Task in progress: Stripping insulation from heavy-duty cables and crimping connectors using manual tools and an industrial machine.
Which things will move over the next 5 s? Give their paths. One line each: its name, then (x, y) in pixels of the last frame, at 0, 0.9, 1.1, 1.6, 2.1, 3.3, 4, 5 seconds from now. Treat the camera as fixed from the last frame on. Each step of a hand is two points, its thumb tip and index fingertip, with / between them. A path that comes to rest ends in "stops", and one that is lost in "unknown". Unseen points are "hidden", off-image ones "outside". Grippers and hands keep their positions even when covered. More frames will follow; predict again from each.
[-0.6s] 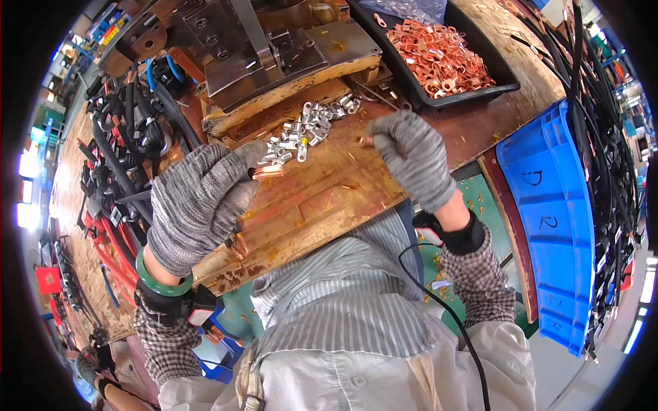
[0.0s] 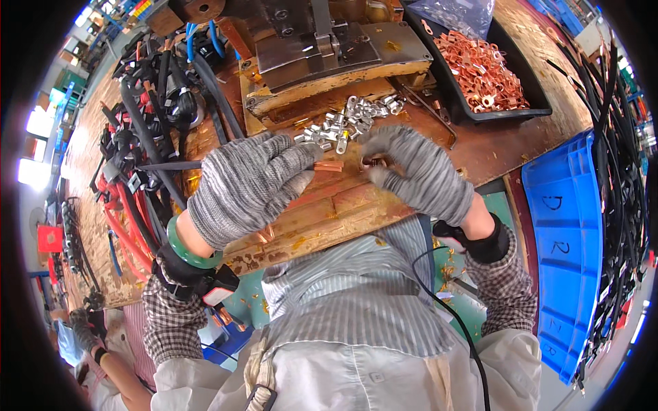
black heavy-duty cable with end housing: (180, 165) (176, 165) (170, 172) (211, 169) (214, 204) (178, 115) (200, 83) (199, 81)
copper ring terminal lug: (372, 162) (345, 167) (330, 174) (336, 185) (303, 225) (337, 117) (327, 53) (325, 39)
left hand: (299, 178)/(306, 151) (300, 178)/(308, 150) (309, 186)/(316, 152) (121, 153)/(119, 159) (112, 142)/(118, 136) (57, 173)/(61, 137) (80, 178)/(81, 151) (77, 185)/(82, 151)
right hand: (375, 169)/(368, 152) (346, 182)/(334, 150) (343, 176)/(334, 158) (348, 188)/(343, 173) (322, 231)/(320, 215) (360, 123)/(343, 109) (347, 44)/(341, 43) (338, 34)/(333, 34)

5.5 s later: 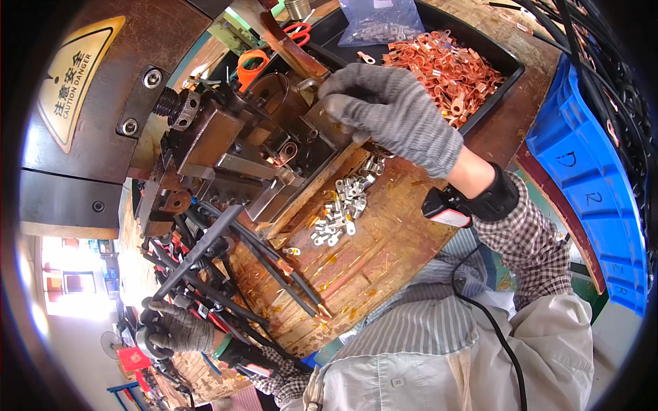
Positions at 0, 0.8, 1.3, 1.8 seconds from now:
black heavy-duty cable with end housing: (210, 237) (199, 334) outside (289, 362)
copper ring terminal lug: (287, 153) (322, 292) hidden hidden
left hand: (155, 340)/(144, 313) (134, 381)/(113, 349) unknown
right hand: (329, 105)/(327, 103) (437, 149)/(432, 146) (376, 269)/(358, 249) (323, 329)/(316, 312)

